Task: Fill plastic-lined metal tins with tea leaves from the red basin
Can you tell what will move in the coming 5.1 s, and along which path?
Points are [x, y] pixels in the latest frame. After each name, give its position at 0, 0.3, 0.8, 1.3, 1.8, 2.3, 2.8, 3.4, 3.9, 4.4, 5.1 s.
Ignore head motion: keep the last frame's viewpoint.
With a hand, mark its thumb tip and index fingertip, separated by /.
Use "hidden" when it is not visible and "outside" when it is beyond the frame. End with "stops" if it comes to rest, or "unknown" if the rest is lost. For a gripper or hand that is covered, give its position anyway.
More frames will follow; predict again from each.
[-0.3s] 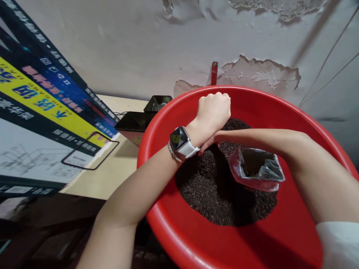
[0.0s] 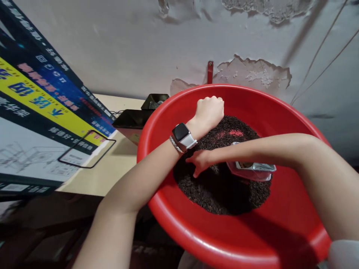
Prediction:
handful of dark tea leaves: hidden [217, 188] [240, 164] [235, 174] [229, 183] [224, 193] [242, 151] [236, 181] [233, 202] [223, 193] hidden
left hand: [222, 103]/[218, 107] [245, 137]/[241, 137] [241, 146]/[236, 150] [240, 147]/[237, 149] [242, 147]/[236, 149] [243, 146]/[236, 149] [239, 146]/[235, 148] [241, 146]/[236, 148] [240, 146]/[235, 148] [242, 146]/[237, 148] [236, 147]/[235, 148]
right hand: [194, 180]/[187, 165] [218, 199]/[214, 188] [237, 167]/[236, 160] [238, 166]/[234, 166] [231, 210]/[222, 193] [222, 196]/[224, 186] [243, 155]/[244, 152] [242, 215]/[222, 197] [233, 211]/[227, 197] [220, 196]/[223, 189] [239, 158]/[236, 157]

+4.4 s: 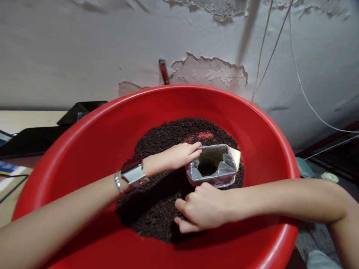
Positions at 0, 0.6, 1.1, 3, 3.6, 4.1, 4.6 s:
handful of dark tea leaves: [182, 216] hidden hidden hidden hidden [203, 220] [182, 212]
right hand: [174, 224]/[183, 210] [193, 169]/[193, 167] [204, 239]/[192, 205] [181, 190]/[186, 184] [206, 240]/[187, 210] [201, 240]/[197, 215] [172, 226]/[185, 211]

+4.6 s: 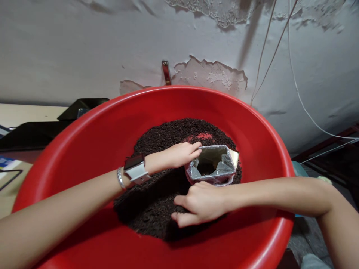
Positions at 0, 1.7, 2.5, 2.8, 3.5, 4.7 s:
handful of dark tea leaves: [180, 210] [207, 209] [177, 207] [200, 152] hidden [186, 230]
left hand: [202, 151]/[200, 153] [202, 151]/[198, 154] [201, 151]/[199, 154] [196, 156]/[197, 156] [200, 152]/[200, 151] [201, 152]/[200, 152]
right hand: [171, 223]/[183, 210] [204, 225]/[201, 198] [167, 220]/[172, 206] [194, 157]/[196, 152] [184, 194]/[187, 186] [184, 245]/[189, 230]

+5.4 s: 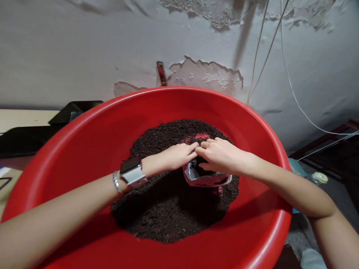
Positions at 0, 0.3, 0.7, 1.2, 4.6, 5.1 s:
handful of dark tea leaves: [200, 161] [199, 177] [198, 199] [196, 222] hidden [183, 230]
left hand: [198, 152]/[198, 154] [198, 153]/[198, 152] [199, 151]/[196, 154] [199, 152]/[198, 153] [160, 105]/[159, 105] unknown
right hand: [202, 160]/[201, 156] [196, 178]/[190, 183] [197, 230]/[189, 205] [192, 245]/[190, 215] unknown

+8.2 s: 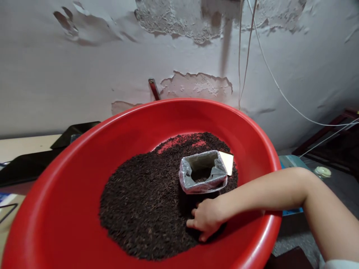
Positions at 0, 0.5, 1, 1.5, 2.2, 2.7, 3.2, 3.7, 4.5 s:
handful of dark tea leaves: [195, 233] [192, 233] [187, 237] [172, 204] hidden hidden hidden [189, 235] [191, 166]
right hand: [199, 246]/[188, 225] [196, 248]/[188, 228] [190, 246]/[193, 237] [167, 207]/[175, 196] [190, 219]/[187, 221] [211, 246]/[200, 210] unknown

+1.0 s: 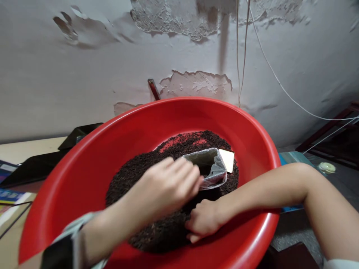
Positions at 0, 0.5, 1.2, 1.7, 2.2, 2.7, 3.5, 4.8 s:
handful of dark tea leaves: [188, 232] [172, 200] hidden hidden hidden [190, 230] [190, 164] hidden
left hand: [191, 188]/[193, 185] [189, 156]/[194, 159] stops
right hand: [191, 241]/[195, 232] [167, 203]/[175, 193] [190, 215]/[187, 216] [212, 241]/[202, 206] unknown

